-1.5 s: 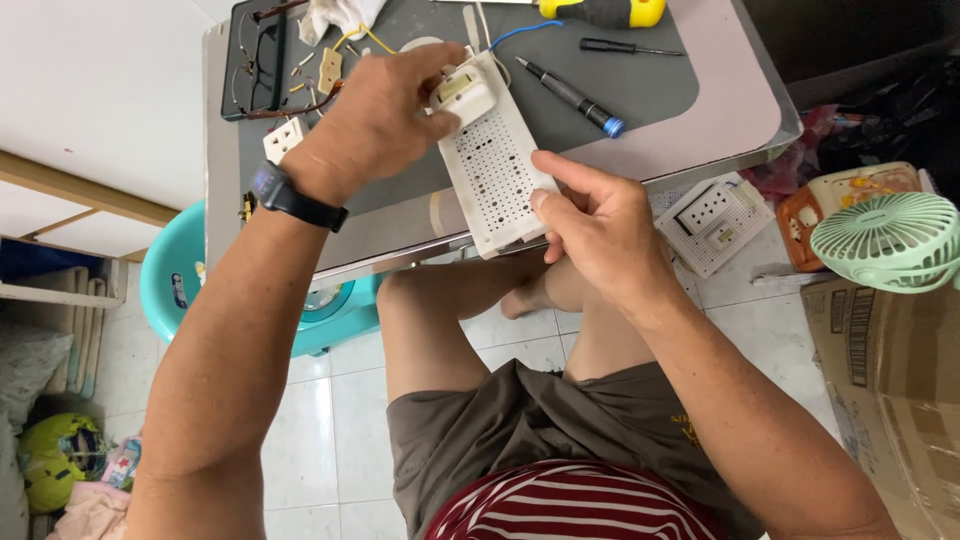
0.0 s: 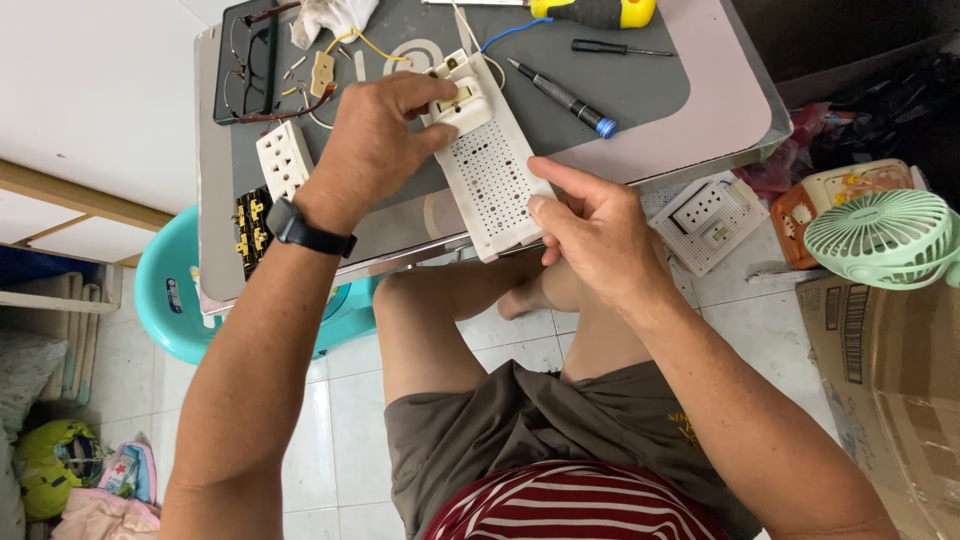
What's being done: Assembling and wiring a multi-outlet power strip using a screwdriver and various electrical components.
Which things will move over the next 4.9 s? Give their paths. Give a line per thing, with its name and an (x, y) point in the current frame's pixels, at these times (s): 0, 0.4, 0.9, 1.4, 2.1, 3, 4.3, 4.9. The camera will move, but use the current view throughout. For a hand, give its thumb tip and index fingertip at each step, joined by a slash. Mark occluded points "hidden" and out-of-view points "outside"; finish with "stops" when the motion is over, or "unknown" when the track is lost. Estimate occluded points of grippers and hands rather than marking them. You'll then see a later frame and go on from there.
small black screwdriver: (612, 48) (612, 48) (578, 40) (437, 37) (421, 50) hidden (432, 92) (437, 82)
white rocker switch: (463, 105) (465, 107) (458, 104) (448, 108) (446, 106) (442, 111) (448, 108) (449, 106)
left hand: (451, 132)/(455, 94) (459, 135)/(456, 95) (457, 132)/(448, 91) (450, 136)/(443, 93) (447, 136)/(440, 90) (453, 142)/(419, 72) stops
right hand: (537, 202)/(531, 158) (576, 164)/(576, 121) (597, 47)/(583, 32) (446, 37)/outside (434, 52)/(408, 8) (408, 53)/(444, 39) (413, 64)/(459, 55) (442, 46)/(474, 48)

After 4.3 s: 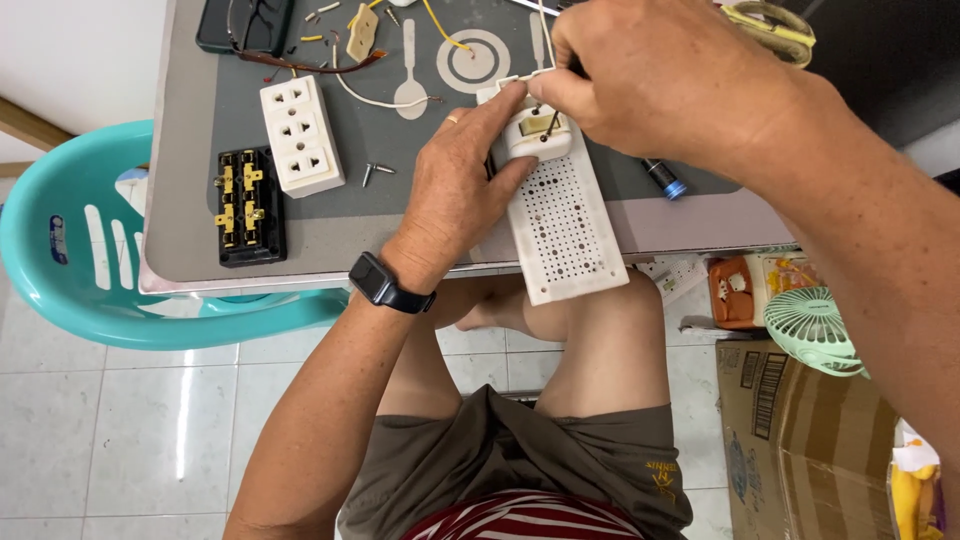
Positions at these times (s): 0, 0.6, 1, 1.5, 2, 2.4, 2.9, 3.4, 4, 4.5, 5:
right hand: (540, 80)/(592, 87) (581, 73)/(613, 86) (569, 71)/(611, 87) (577, 88)/(591, 84) (571, 76)/(594, 80) (556, 76)/(579, 86) (562, 61)/(581, 77) (579, 62)/(608, 78) (563, 65)/(589, 77) (548, 59)/(591, 60) (569, 62)/(642, 96)

